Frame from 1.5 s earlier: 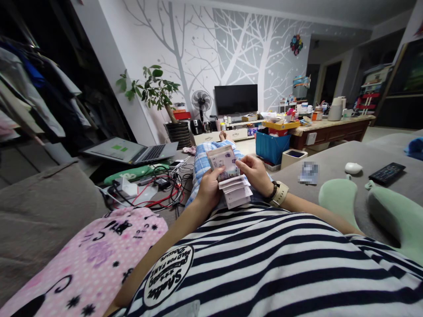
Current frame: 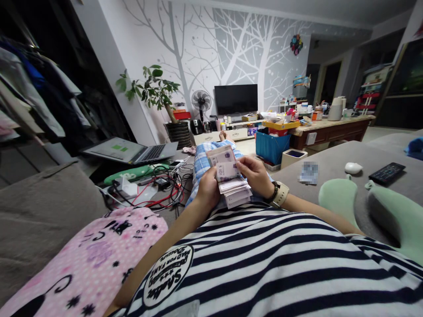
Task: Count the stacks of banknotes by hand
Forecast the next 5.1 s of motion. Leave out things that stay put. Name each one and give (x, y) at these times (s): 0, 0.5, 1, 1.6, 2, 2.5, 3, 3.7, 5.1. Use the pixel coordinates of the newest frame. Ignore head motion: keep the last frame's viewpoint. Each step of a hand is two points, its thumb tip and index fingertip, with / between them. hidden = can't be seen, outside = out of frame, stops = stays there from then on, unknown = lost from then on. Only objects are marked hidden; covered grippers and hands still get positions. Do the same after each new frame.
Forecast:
left hand: (227, 162)/(225, 158) (224, 160)/(226, 157) (226, 167)/(224, 160) (219, 158)/(223, 154) (221, 163)/(225, 158) (226, 168)/(225, 161) unknown

